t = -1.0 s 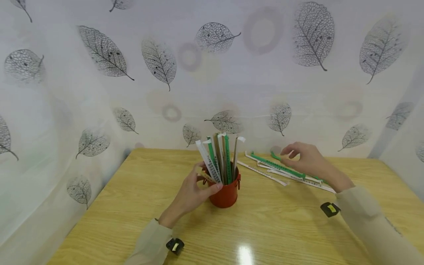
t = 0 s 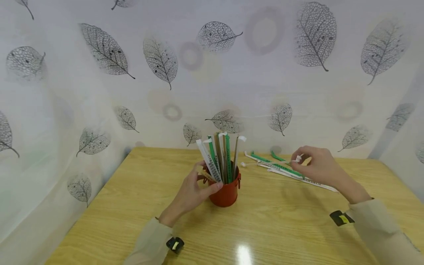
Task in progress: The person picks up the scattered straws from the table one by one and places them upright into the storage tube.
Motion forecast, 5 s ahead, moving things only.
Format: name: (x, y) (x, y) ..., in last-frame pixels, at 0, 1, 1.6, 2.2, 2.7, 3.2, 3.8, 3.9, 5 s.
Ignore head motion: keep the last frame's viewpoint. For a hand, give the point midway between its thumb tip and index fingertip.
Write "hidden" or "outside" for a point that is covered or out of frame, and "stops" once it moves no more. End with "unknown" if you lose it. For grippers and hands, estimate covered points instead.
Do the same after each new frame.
white paper-wrapped straw: (272, 163) (260, 144) (238, 160) (237, 163) (237, 162) (237, 162) (237, 162) (237, 162) hidden
white paper-wrapped straw: (273, 166) (273, 166) (273, 166) (273, 166) (273, 166) (274, 167) (278, 150) (280, 150) (232, 154)
right hand: (291, 164) (274, 114) (241, 139) (239, 154) (264, 157) (277, 170) (283, 158) (282, 154) (231, 168)

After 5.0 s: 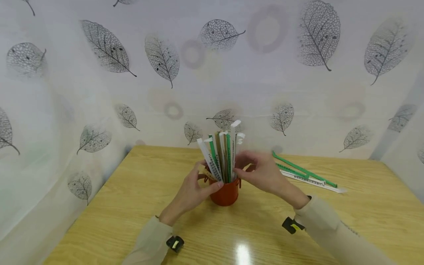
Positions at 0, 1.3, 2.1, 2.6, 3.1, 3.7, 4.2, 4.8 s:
white paper-wrapped straw: hidden (277, 172) (310, 184) (310, 184) (281, 172) (279, 169) (262, 146) (239, 156)
right hand: (233, 168) (278, 173) (279, 178) (279, 182) (276, 174) (273, 140) (269, 116) (246, 132)

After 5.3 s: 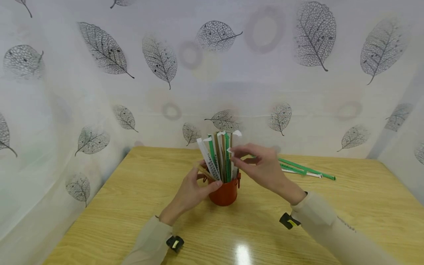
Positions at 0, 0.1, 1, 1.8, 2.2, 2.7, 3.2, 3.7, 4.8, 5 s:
white paper-wrapped straw: (291, 172) (291, 172) (291, 172) (288, 172) (274, 156) (278, 148) (272, 144) (268, 143) (238, 163) (238, 165)
right hand: (232, 157) (232, 159) (259, 149) (267, 171) (266, 155) (274, 132) (278, 123) (273, 119) (239, 150) (239, 155)

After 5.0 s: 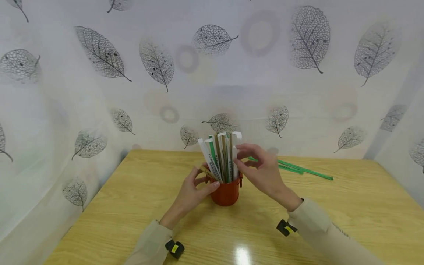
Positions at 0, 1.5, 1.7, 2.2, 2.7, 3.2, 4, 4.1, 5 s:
green paper-wrapped straw: (287, 168) (265, 161) (263, 162) (289, 178) (281, 164) (269, 149) (247, 143) (246, 144) (236, 166)
right hand: (236, 156) (258, 162) (258, 164) (263, 171) (265, 149) (270, 127) (254, 125) (253, 126) (238, 158)

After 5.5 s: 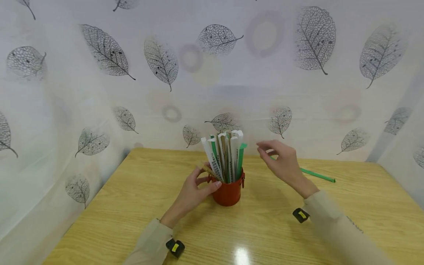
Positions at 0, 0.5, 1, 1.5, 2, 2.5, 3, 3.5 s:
green paper-wrapped straw: (308, 172) (304, 170) (281, 165) (275, 155) (283, 152) (265, 142) (247, 151) (240, 165)
right hand: (259, 149) (278, 160) (277, 161) (273, 152) (277, 131) (270, 118) (252, 136) (240, 159)

